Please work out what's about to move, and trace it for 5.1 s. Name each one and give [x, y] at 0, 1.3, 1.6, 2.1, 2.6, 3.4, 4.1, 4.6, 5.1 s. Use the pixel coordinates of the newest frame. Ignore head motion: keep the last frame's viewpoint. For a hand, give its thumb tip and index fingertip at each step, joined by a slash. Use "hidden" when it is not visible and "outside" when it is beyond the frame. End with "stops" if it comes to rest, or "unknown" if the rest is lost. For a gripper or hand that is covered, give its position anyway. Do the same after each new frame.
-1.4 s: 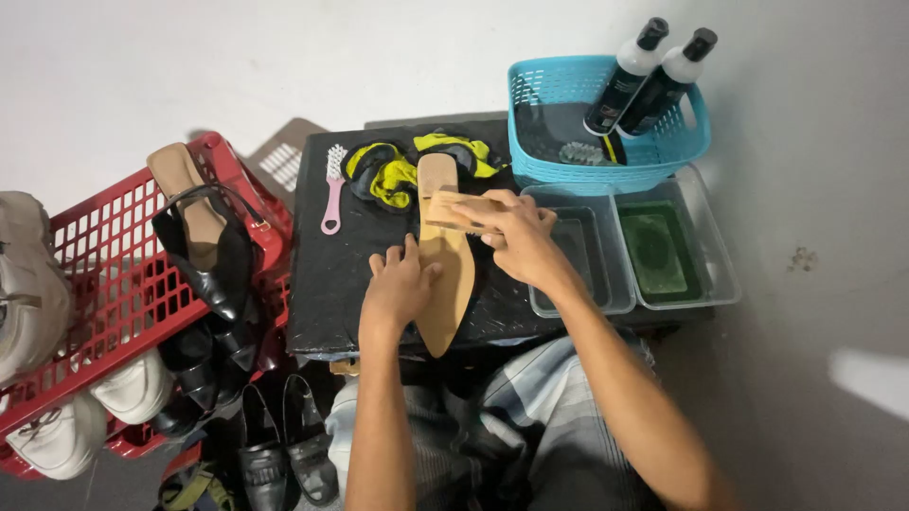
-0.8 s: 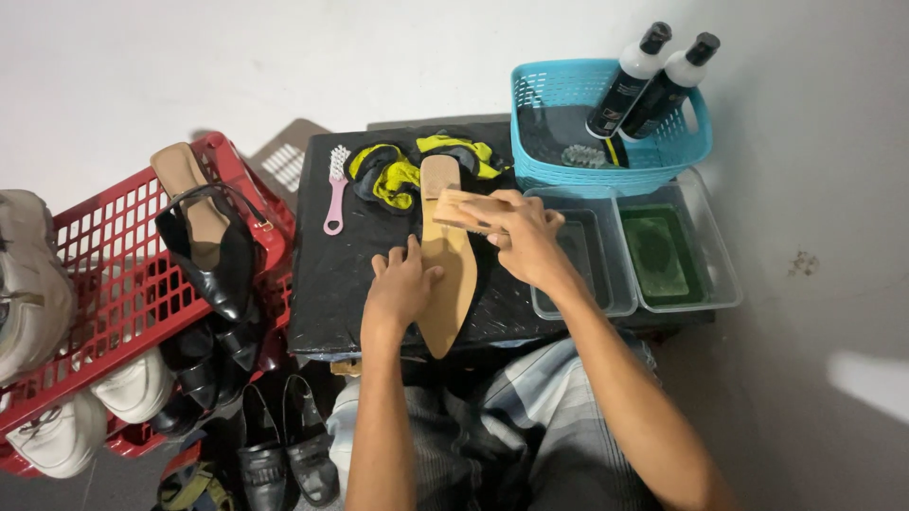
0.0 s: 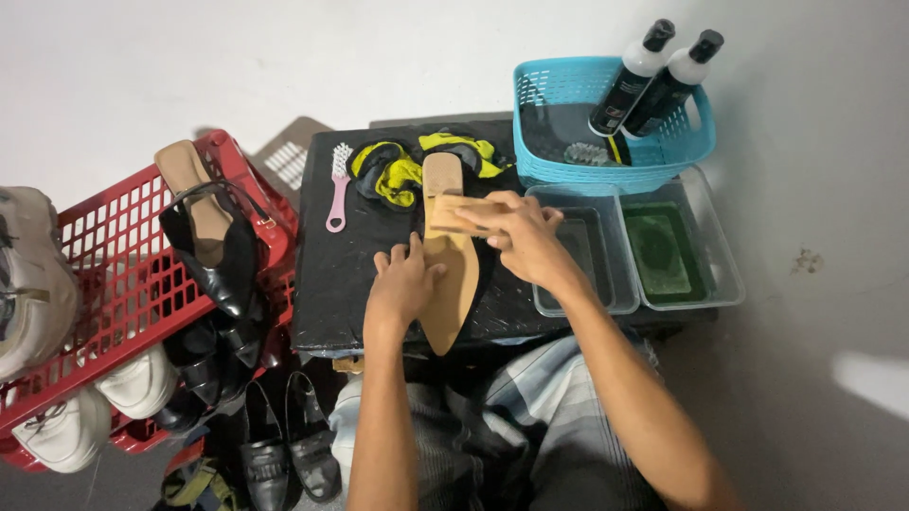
right hand: [476, 248]/[468, 224] [496, 239]/[474, 208] [488, 236]/[481, 222] [488, 240]/[468, 218] [490, 242]/[460, 219] [489, 238]/[468, 212] [487, 240]/[467, 210] [471, 235]/[469, 218] [491, 242]/[478, 213]

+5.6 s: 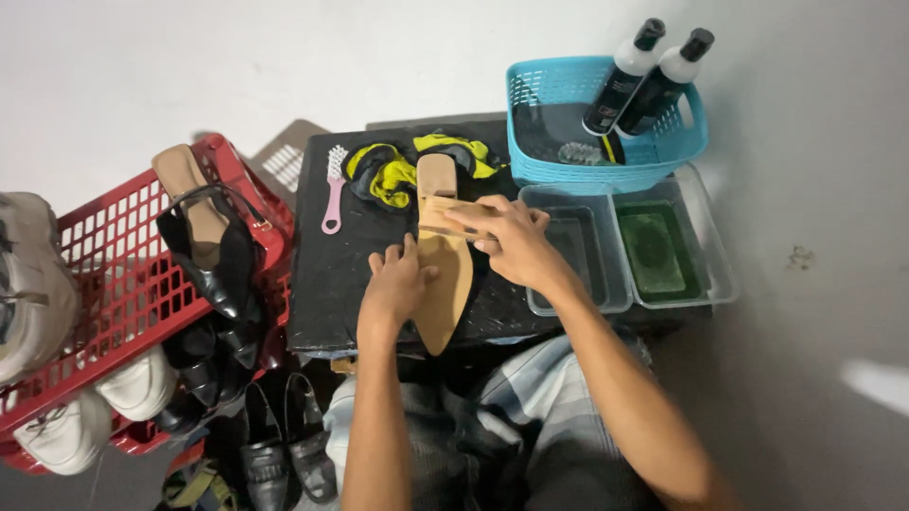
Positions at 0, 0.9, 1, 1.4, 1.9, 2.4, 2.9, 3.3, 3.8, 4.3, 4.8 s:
right hand: [477, 243]/[455, 211] [472, 254]/[455, 218] [473, 254]/[455, 216] [481, 243]/[462, 214] [479, 246]/[461, 215] [469, 246]/[454, 217] [479, 236]/[458, 214] [473, 245]/[451, 213] [472, 237]/[455, 213] [462, 236]/[448, 225] [455, 241]/[441, 217]

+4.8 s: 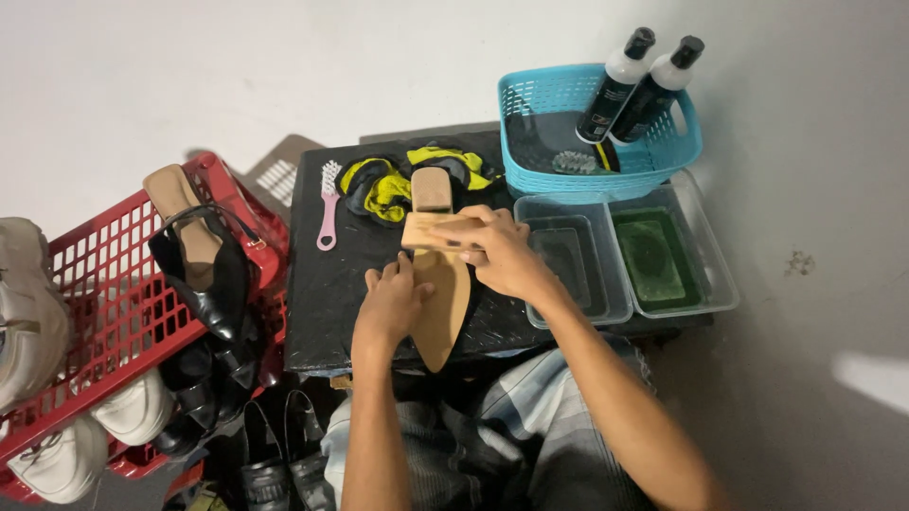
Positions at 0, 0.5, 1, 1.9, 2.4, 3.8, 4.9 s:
right hand: [450, 254]/[435, 230] [462, 248]/[441, 228] [462, 248]/[442, 227] [465, 248]/[444, 228] [460, 249]/[442, 231] [468, 252]/[434, 229] [470, 246]/[445, 227]

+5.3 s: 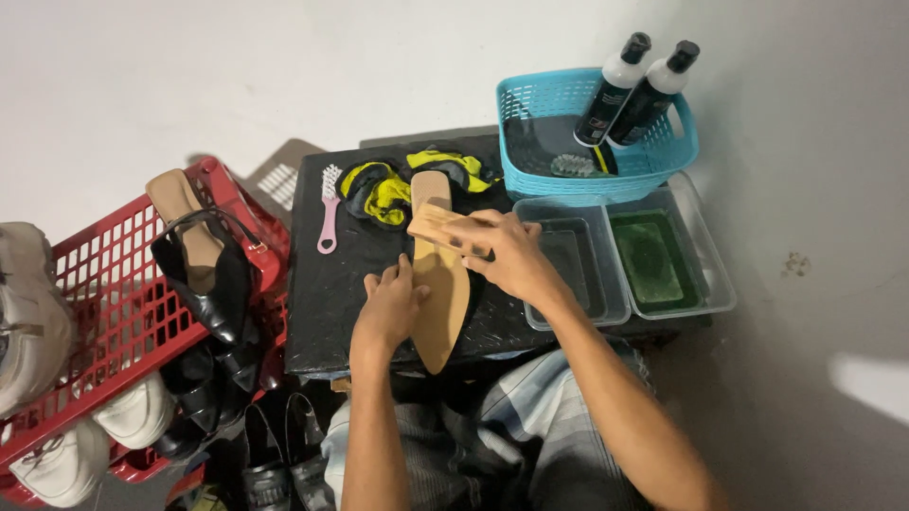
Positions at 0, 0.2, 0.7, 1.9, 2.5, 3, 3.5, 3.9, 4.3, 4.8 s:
right hand: [463, 260]/[446, 230] [461, 261]/[441, 229] [463, 264]/[445, 235] [479, 253]/[460, 216] [478, 257]/[455, 216] [478, 263]/[459, 224] [466, 265]/[454, 219] [477, 260]/[462, 217] stops

